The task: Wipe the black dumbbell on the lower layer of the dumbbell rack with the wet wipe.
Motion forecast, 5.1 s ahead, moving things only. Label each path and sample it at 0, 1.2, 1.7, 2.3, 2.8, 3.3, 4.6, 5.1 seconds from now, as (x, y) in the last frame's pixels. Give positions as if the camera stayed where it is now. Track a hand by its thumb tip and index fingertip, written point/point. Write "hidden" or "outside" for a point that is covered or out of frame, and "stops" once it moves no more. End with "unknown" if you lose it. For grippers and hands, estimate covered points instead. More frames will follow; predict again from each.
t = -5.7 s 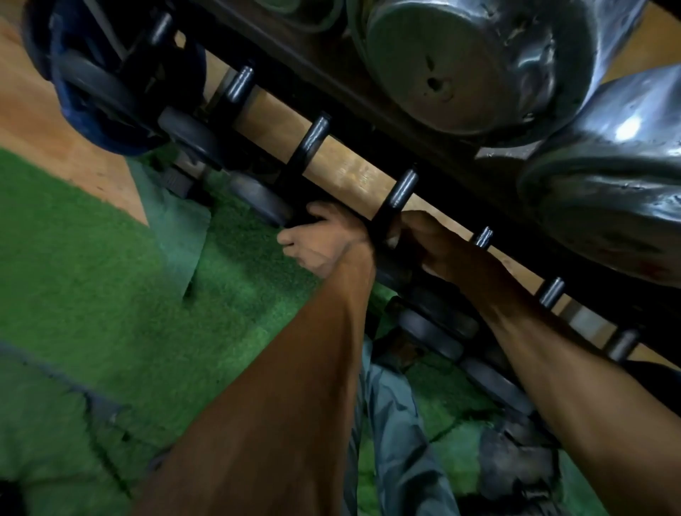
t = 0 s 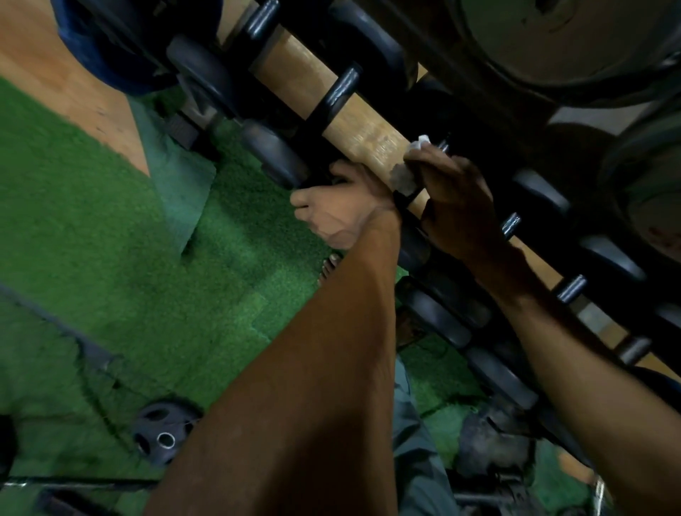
white wet wipe: hidden hidden hidden (418, 213) (396, 181) (315, 112) (301, 135) (295, 122)

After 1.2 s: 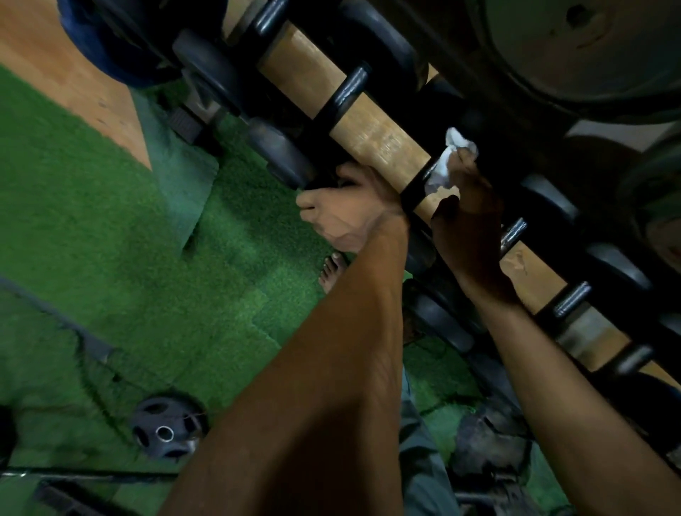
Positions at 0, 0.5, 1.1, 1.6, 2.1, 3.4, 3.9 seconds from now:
white wet wipe: hidden hidden (424, 216) (404, 184) (324, 112) (309, 135) (303, 120)

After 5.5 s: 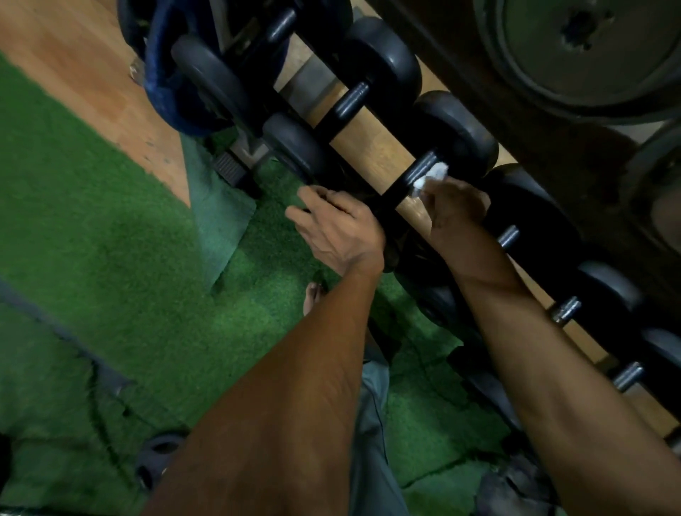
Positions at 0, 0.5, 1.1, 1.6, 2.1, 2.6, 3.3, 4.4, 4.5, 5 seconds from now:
white wet wipe: (431, 177) (431, 172) (373, 197) (419, 152) (434, 148) (446, 159) (431, 181) (410, 160) (412, 156) (422, 153)
right hand: (415, 194)/(421, 188) (419, 178)/(428, 175) (386, 219)/(381, 213) (406, 177)/(398, 161) (421, 174)/(431, 155) (418, 165)/(433, 156) (443, 173)/(445, 176) (407, 129)/(412, 156) (416, 138)/(432, 168) (426, 143)/(434, 156)

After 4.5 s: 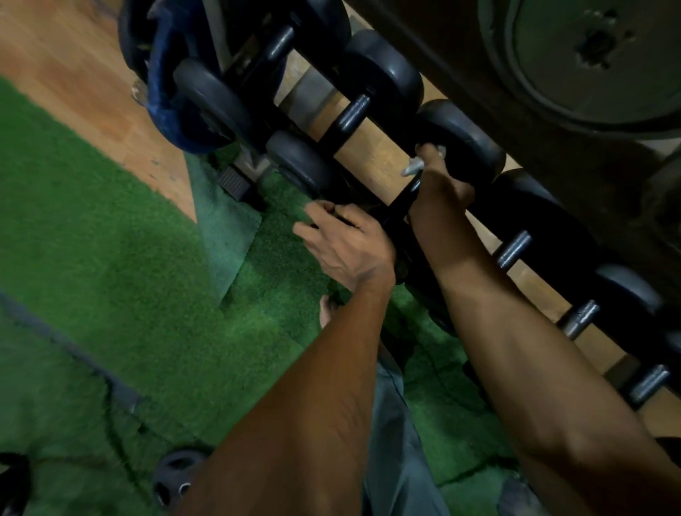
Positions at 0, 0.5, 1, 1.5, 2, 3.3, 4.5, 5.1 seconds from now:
white wet wipe: (417, 165) (428, 162) (432, 176) (356, 145) (330, 144) hidden hidden (350, 168)
left hand: (343, 209)/(333, 209) (343, 209)/(334, 209) (341, 209)/(333, 209) (343, 211)/(334, 211) (267, 178)/(279, 190) (254, 134)/(267, 157) (257, 132)/(266, 154) (260, 136)/(267, 156)
right hand: (421, 147)/(438, 175) (431, 152)/(440, 164) (439, 174)/(448, 184) (357, 146)/(370, 138) (331, 145)/(315, 138) (332, 152)/(299, 132) (325, 130)/(323, 136) (334, 164)/(346, 159)

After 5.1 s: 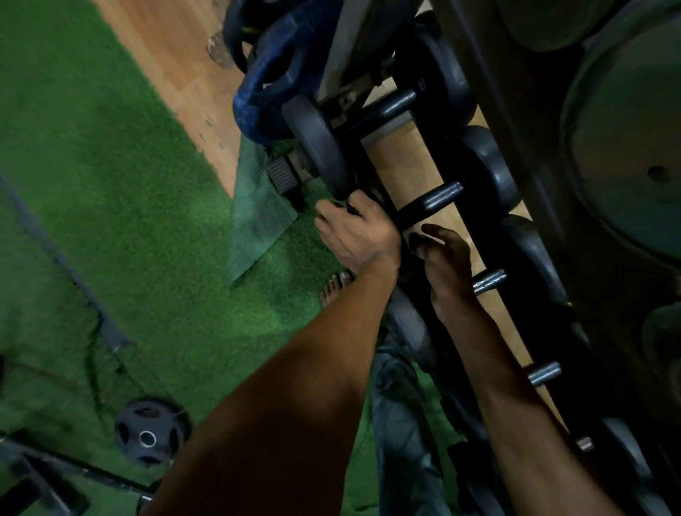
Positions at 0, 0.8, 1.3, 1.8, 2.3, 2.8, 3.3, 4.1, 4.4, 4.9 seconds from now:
white wet wipe: (418, 245) (458, 195) (430, 205) (430, 198) (430, 190) (451, 193) (438, 185) (453, 202) (415, 222) (450, 199)
right hand: (405, 238)/(416, 231) (462, 202)/(467, 201) (423, 209)/(428, 204) (414, 230)/(396, 201) (420, 228)/(412, 192) (432, 204)/(452, 190) (458, 184)/(442, 180) (439, 215)/(437, 214) (413, 237)/(415, 233) (447, 210)/(445, 203)

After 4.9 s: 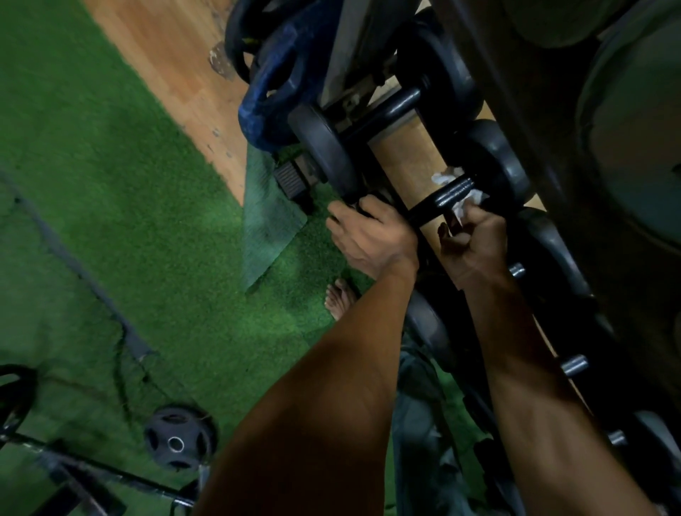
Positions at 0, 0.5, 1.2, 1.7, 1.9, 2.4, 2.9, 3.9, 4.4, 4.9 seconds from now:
white wet wipe: (461, 195) (429, 229) (379, 138) (371, 139) (371, 139) (371, 140) (366, 151) (401, 107) (418, 101) (417, 89)
left hand: (360, 201)/(356, 211) (358, 202)/(356, 212) (285, 139)/(299, 157) (272, 117)/(279, 127) stops
right hand: (459, 207)/(456, 199) (426, 240)/(422, 239) (385, 145)/(386, 134) (350, 137)/(344, 133) (350, 127)/(344, 121) (352, 142)/(342, 133) (357, 161)/(365, 154) (394, 132)/(403, 113) (422, 112)/(418, 107) (377, 160)/(416, 88)

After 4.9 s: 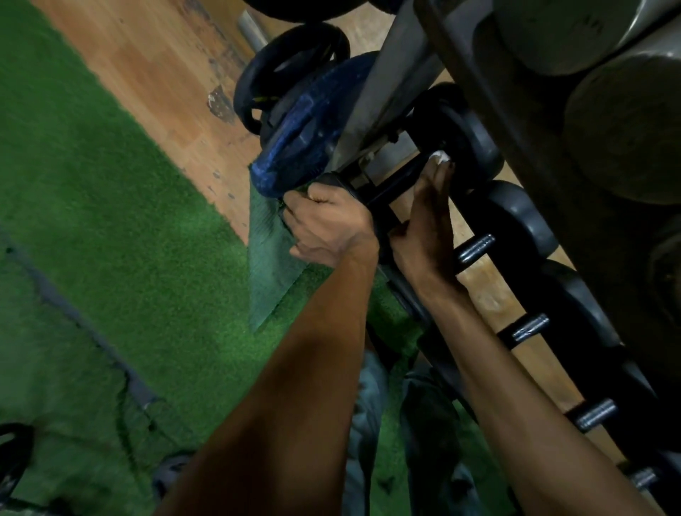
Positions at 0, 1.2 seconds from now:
white wet wipe: (439, 157) (401, 199)
right hand: (401, 222)/(439, 158) (396, 213)/(390, 208)

